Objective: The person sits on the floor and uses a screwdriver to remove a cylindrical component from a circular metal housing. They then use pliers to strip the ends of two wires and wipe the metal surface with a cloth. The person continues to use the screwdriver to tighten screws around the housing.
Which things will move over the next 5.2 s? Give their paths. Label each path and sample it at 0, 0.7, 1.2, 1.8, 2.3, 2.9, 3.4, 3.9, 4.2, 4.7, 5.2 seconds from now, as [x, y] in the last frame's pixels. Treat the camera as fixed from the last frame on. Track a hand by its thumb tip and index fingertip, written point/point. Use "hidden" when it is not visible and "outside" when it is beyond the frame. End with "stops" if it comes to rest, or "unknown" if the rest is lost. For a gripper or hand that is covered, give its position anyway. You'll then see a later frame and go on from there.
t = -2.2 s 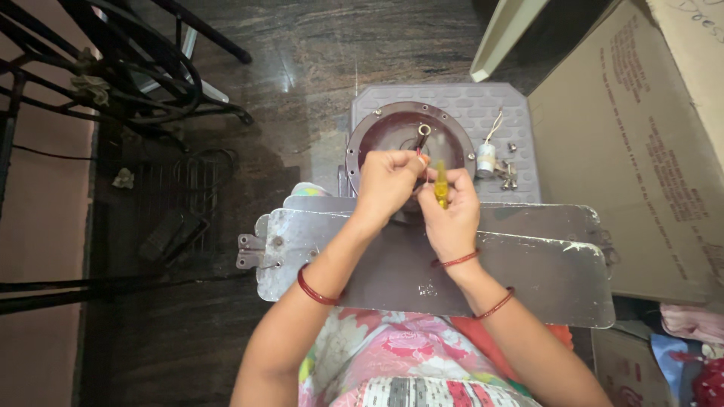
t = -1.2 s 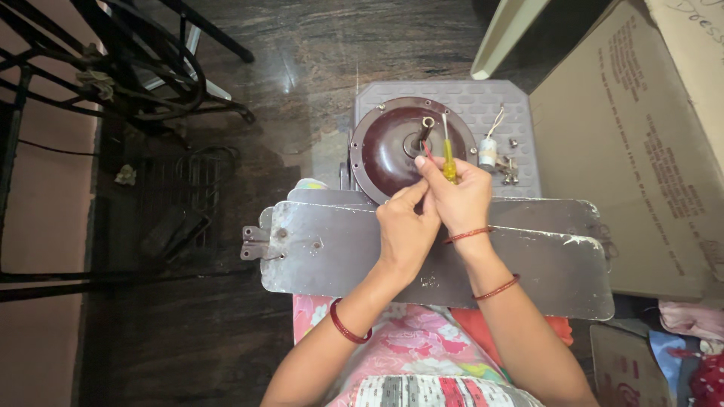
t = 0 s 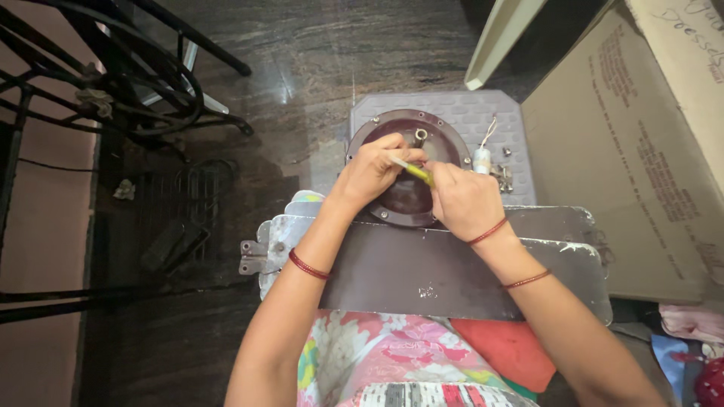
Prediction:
yellow-handled screwdriver: [414, 171] [429, 195] [440, 185] [440, 194] [538, 210] [485, 244] [349, 261] [293, 233] [208, 261] [240, 266] [254, 247]
orange-red cloth: [507, 350] [507, 350] [507, 350] [507, 350] [507, 350] [507, 350] [507, 350] [507, 350] [629, 352] [304, 259] [315, 263]
left hand: [402, 164]/[422, 153] [409, 165]/[421, 157] [417, 170]/[421, 160] [414, 161]/[417, 160] [419, 198]/[390, 158] [384, 283]/[354, 235] [343, 235]/[360, 251] [305, 229]/[314, 222] [233, 241]/[220, 241] [254, 243]/[253, 234] [250, 247]/[268, 230]
right hand: [433, 181]/[430, 169] [450, 174]/[432, 160] [442, 186]/[440, 167] [460, 182]/[443, 166] [539, 219]/[525, 209] [497, 261]/[487, 241] [500, 331]/[497, 318] [557, 336]/[569, 334] [645, 357]/[651, 354] [321, 232]/[333, 218] [266, 307]/[242, 272]

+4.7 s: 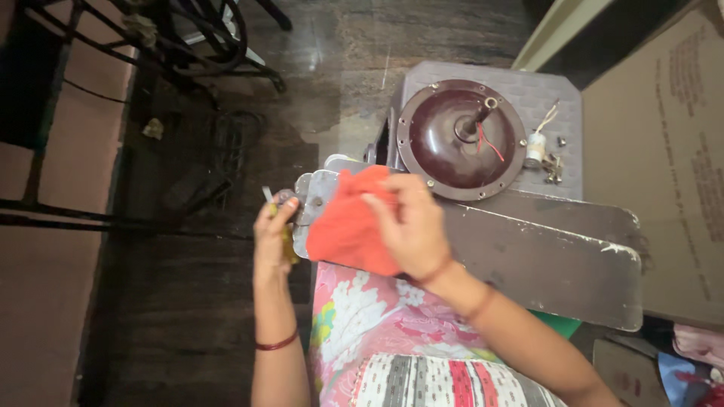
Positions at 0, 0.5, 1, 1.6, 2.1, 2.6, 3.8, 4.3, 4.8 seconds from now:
yellow-handled screwdriver: [277, 222] [290, 205] [284, 206] [284, 204] [283, 201] hidden [280, 203] [244, 239] [462, 262]
orange-red cloth: [353, 223] [354, 230] [396, 224] [584, 263] [693, 280] [369, 227] [650, 302] [529, 354] [527, 345]
left hand: [294, 201]/[292, 192] [286, 205]/[306, 192] [291, 198]/[304, 191] [290, 199]/[301, 196] [292, 197]/[305, 193] [282, 197]/[328, 195] [272, 201]/[293, 198] [217, 231]/[232, 225] [454, 239]/[459, 231]
right hand: [372, 199]/[386, 187] [302, 265]/[283, 227] [337, 243]/[331, 205] [521, 269]/[529, 230] [657, 264]/[693, 259] [317, 269]/[303, 244] [658, 292]/[678, 281] [523, 350]/[528, 319] [489, 295]/[490, 256]

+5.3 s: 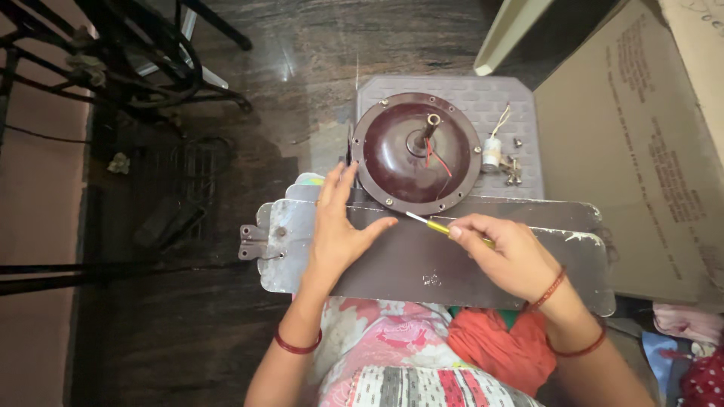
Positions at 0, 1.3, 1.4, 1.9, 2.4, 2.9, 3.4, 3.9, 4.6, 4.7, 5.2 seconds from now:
yellow-handled screwdriver: [448, 231] [408, 192] [407, 192] [404, 195] [412, 190] [411, 192] hidden hidden [399, 194] [402, 195] [416, 200]
left hand: [393, 219]/[352, 162] [417, 212]/[346, 154] [418, 212]/[346, 155] [420, 215]/[346, 155] [405, 220]/[363, 121] [391, 223]/[402, 121] [388, 215]/[411, 127] [388, 214]/[409, 127] [388, 213]/[412, 127] [387, 211]/[413, 125] [390, 217]/[412, 123]
right hand: [461, 236]/[456, 230] [410, 188]/[413, 192] [412, 188]/[413, 192] [406, 190]/[405, 189] [409, 176]/[430, 197] [415, 188]/[417, 200] [422, 195]/[420, 194] [407, 206]/[415, 190] [419, 202]/[426, 200] [422, 202]/[429, 200] [415, 204]/[436, 219]

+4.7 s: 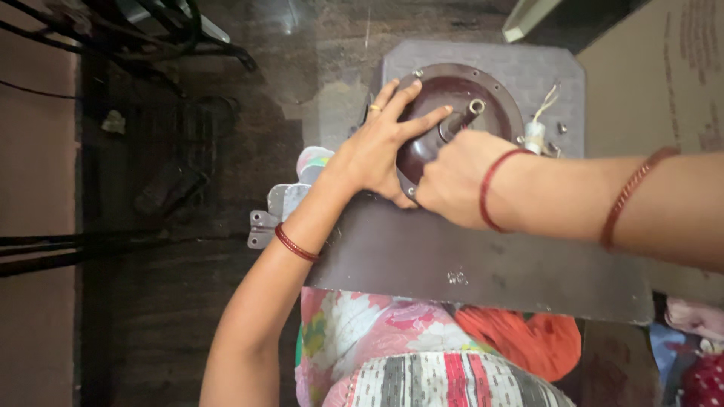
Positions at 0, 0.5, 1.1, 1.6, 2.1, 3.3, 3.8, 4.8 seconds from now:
yellow-handled screwdriver: [432, 190] [445, 194] [437, 196] [435, 191] [435, 188] [447, 191] [443, 194] [438, 193]
left hand: [411, 203]/[449, 109] [415, 210]/[450, 107] [414, 206]/[454, 112] [415, 203]/[451, 107] [414, 203]/[453, 107] [414, 218]/[463, 108] [414, 210]/[466, 113] [418, 205]/[466, 113]
right hand: [456, 200]/[462, 197] [444, 198]/[466, 216] [446, 198]/[451, 205] [455, 200]/[452, 193] [467, 204]/[451, 192] [457, 192]/[455, 201] [447, 194]/[455, 211] [456, 202]/[454, 201]

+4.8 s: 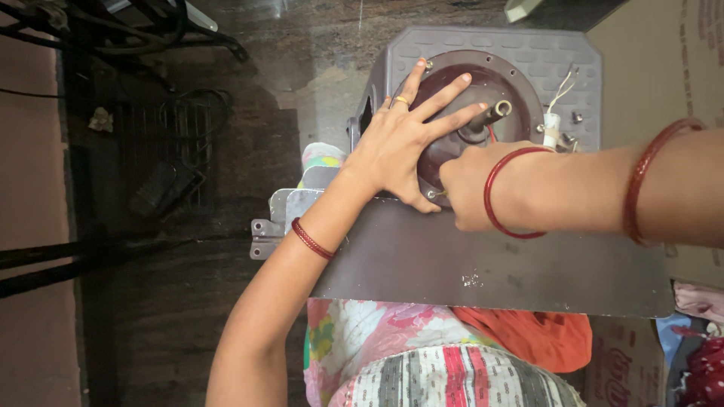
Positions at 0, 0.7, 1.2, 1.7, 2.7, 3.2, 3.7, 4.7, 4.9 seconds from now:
yellow-handled screwdriver: [449, 192] [455, 189] [467, 189] [461, 196] hidden hidden hidden [480, 187] [471, 194]
left hand: [427, 204]/[480, 106] [425, 204]/[486, 106] [430, 207]/[487, 105] [431, 208]/[483, 104] [433, 204]/[488, 103] [439, 207]/[493, 105] [436, 205]/[492, 102] [439, 216]/[491, 95] [434, 213]/[490, 96]
right hand: [469, 203]/[466, 200] [483, 208]/[485, 202] [480, 195]/[465, 188] [462, 194]/[477, 217] [483, 216]/[477, 204] [493, 212]/[486, 212] [498, 215]/[489, 211] [488, 198]/[469, 187] [470, 207]/[468, 211]

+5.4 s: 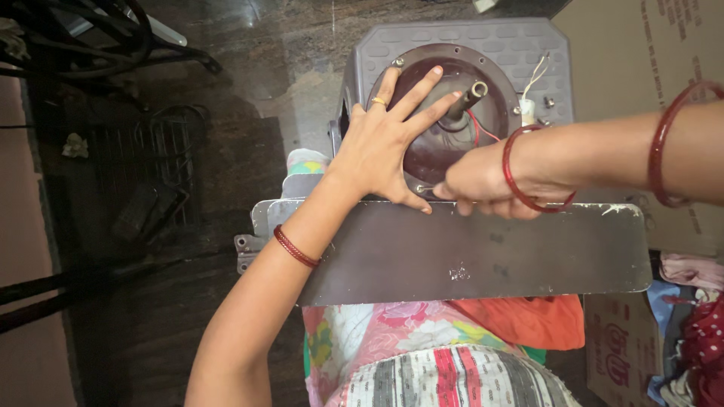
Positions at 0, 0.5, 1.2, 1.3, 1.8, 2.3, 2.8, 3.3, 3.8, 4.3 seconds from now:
right hand: [441, 191]/[468, 216] [448, 188]/[467, 210] [432, 185]/[451, 193] [437, 191]/[456, 197] [447, 197]/[459, 199] [452, 198]/[458, 197] [462, 196]/[459, 197] [462, 195]/[474, 185] [454, 187]/[464, 191] [459, 193]/[467, 183]

